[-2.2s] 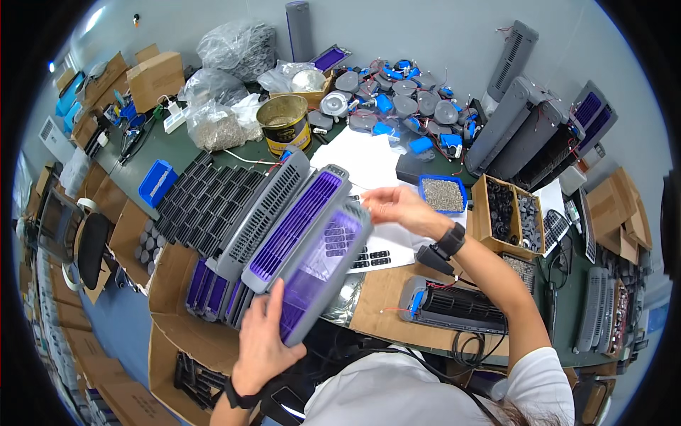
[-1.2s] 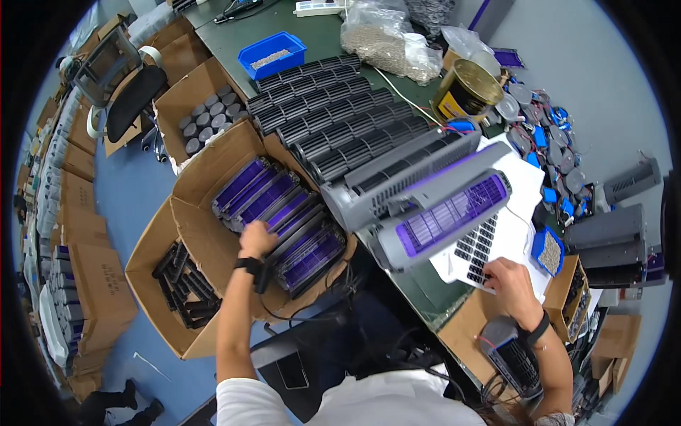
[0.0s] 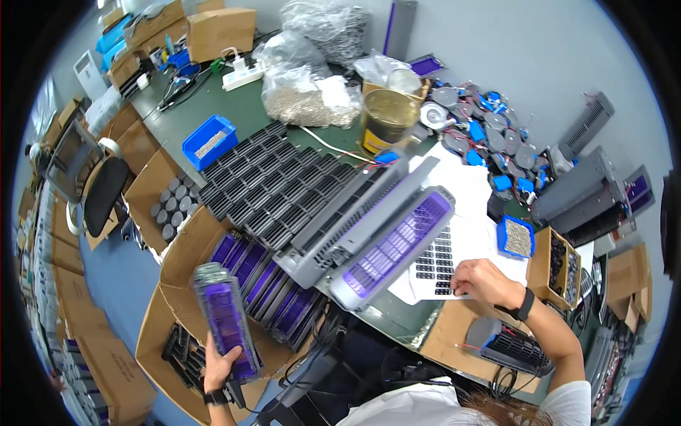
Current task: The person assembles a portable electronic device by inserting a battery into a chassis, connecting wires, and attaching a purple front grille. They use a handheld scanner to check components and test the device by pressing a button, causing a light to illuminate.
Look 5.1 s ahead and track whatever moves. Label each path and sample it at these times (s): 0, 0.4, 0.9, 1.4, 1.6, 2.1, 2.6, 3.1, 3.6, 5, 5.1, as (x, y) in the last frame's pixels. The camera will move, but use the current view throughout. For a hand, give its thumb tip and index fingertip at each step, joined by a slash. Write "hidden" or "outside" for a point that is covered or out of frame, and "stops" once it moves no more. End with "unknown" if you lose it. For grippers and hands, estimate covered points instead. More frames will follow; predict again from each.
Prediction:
gray and purple front grille: (226, 322) (402, 295) (436, 306) (440, 313) (438, 314) (438, 316) (448, 293) (412, 222) stops
gray and purple front grille: hidden (420, 309) hidden hidden hidden hidden (462, 314) (413, 316) (412, 310) (413, 303) (420, 304)
left hand: (242, 349)/(225, 325) (366, 351)/(360, 302) (409, 340)/(430, 299) (417, 344)/(437, 306) (416, 343)/(439, 304) (418, 342)/(443, 305) (417, 333)/(442, 285) (403, 265)/(414, 217) (382, 363)/(395, 305) (389, 351)/(403, 298) (390, 351)/(404, 298)
right hand: (461, 293)/(459, 287) (496, 267)/(502, 265) (501, 260)/(501, 253) (483, 271)/(481, 266) (482, 276)/(481, 272) (477, 279)/(476, 269) (491, 261)/(485, 250) (473, 281)/(472, 272) (456, 265)/(454, 263) (480, 267)/(480, 261) (477, 268)/(476, 262)

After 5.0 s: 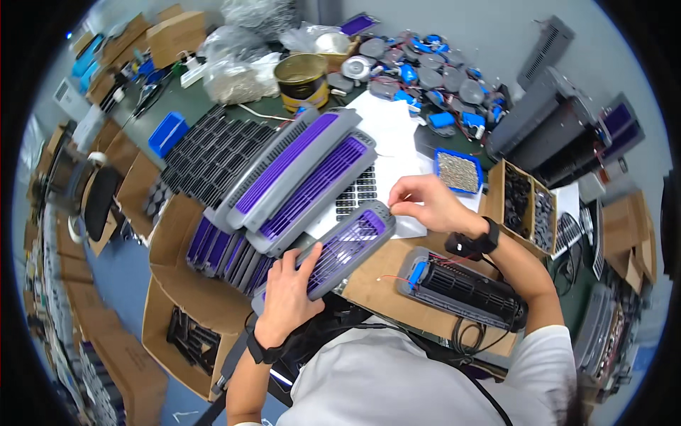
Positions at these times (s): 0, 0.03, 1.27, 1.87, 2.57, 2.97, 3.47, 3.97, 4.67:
gray and purple front grille: (332, 252) (333, 252) (333, 257) (375, 222) (409, 192) (412, 187) (365, 163) (364, 162) (412, 166)
left hand: (315, 302)/(318, 246) (315, 301)/(319, 246) (309, 301)/(319, 254) (408, 322)/(392, 235) (409, 266)/(425, 237) (403, 248)/(425, 229) (369, 231)/(393, 203) (371, 240)/(393, 198) (420, 269)/(438, 226)
right hand: (398, 210)/(395, 204) (396, 211)/(393, 205) (392, 221)/(388, 209) (402, 343)/(408, 340) (594, 394)/(597, 391) outside (391, 288)/(396, 278) (394, 282)/(402, 275) (438, 279)/(435, 268)

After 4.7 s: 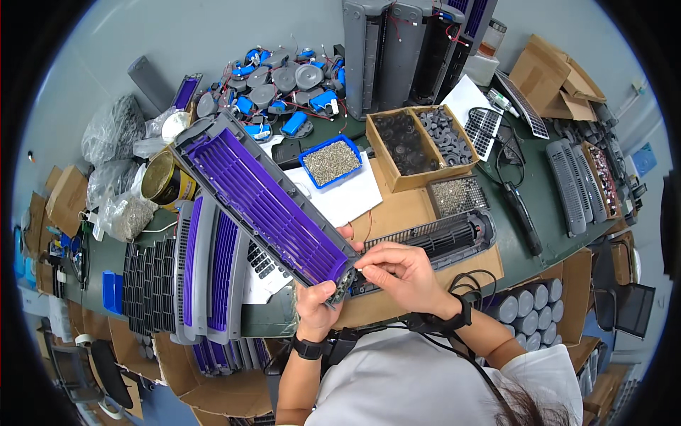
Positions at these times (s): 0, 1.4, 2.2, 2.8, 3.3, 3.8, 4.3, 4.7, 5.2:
gray and purple front grille: (264, 202) (242, 224) (258, 212) (262, 209) (259, 211) (257, 208) (250, 227) hidden hidden
gray fan chassis with blue battery: (431, 245) (431, 245) (431, 245) (431, 245) (431, 245) (431, 245) (415, 256) (482, 227) (443, 239)
left hand: (331, 284)/(331, 228) (338, 297)/(318, 235) (325, 303)/(324, 251) (330, 309)/(326, 259) (350, 294)/(339, 275) (350, 286)/(343, 274) (322, 270)/(301, 246) (372, 222)/(367, 202) (411, 211)/(403, 185)
right hand: (366, 272)/(356, 265) (351, 276)/(362, 262) (358, 293)/(343, 278) (359, 299)/(345, 290) (359, 295)/(344, 279) (357, 289)/(344, 270) (460, 245)/(462, 239) (466, 249)/(482, 233) (456, 250)/(475, 240)

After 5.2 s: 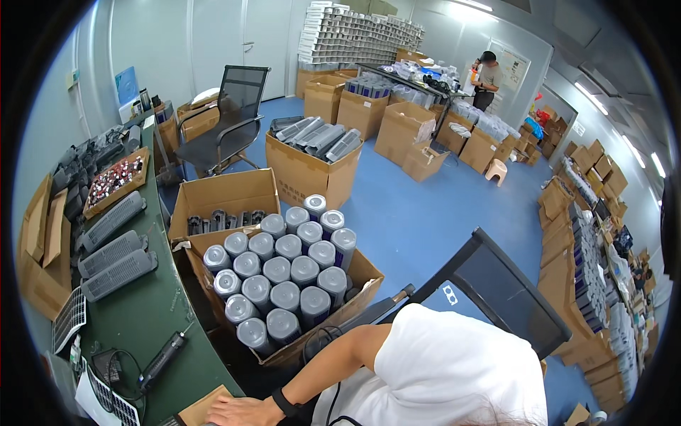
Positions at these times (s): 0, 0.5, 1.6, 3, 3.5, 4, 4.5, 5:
right hand: outside/(208, 422) outside/(214, 416) outside outside outside outside outside outside

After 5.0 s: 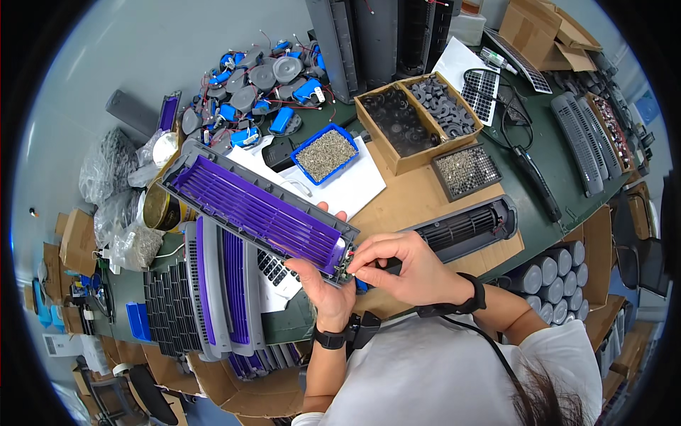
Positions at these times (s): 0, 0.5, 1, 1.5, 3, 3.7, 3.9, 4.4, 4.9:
gray and purple front grille: (259, 213) (253, 212) (252, 215) (251, 214) (251, 204) (256, 212) (254, 205) (312, 108) (592, 318)
gray fan chassis with blue battery: (443, 236) (443, 236) (443, 236) (443, 236) (443, 236) (443, 236) (443, 236) (443, 236) (340, 328)
left hand: (279, 265)/(295, 212) (290, 272)/(297, 215) (291, 275)/(298, 216) (292, 275)/(300, 215) (294, 273)/(303, 210) (279, 266)/(296, 208) (288, 266)/(301, 208) (389, 321)/(306, 200) (371, 406)/(326, 342)
right hand: (361, 274)/(354, 270) (357, 275)/(362, 262) (358, 276)/(364, 263) (361, 274)/(365, 262) (351, 274)/(356, 268) (358, 274)/(347, 264) (360, 277)/(344, 263) (361, 296)/(336, 195) outside/(419, 56)

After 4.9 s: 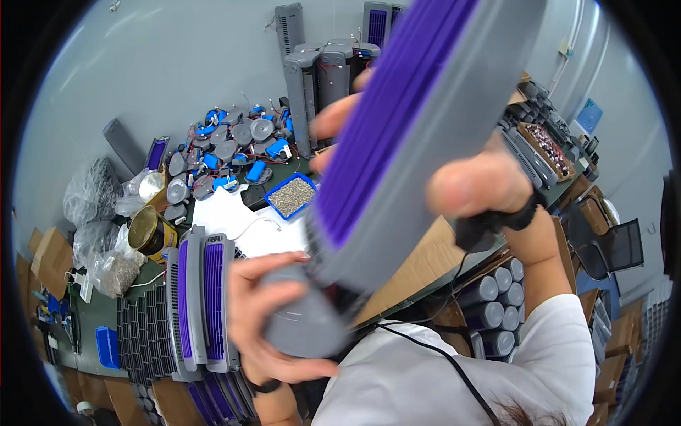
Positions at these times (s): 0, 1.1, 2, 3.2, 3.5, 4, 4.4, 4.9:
gray and purple front grille: (415, 133) (462, 64) (459, 143) (314, 189) (275, 179) (271, 183) (302, 173) (304, 188)
gray fan chassis with blue battery: (314, 309) (363, 196) (278, 233) (338, 271) (334, 275) stops
left hand: (351, 366)/(307, 281) (262, 281)/(245, 270) (314, 244)/(297, 192) (319, 291)/(264, 259) (313, 262)/(246, 242) (314, 263)/(262, 230) (303, 290)/(301, 253) (322, 315)/(296, 273)
right hand: (417, 199)/(348, 93) (451, 113)/(416, 73) (388, 261)/(322, 84) (288, 225)/(295, 210) (281, 222)/(287, 188) (280, 224)/(279, 174) (292, 250)/(276, 273) (304, 233)/(274, 240)

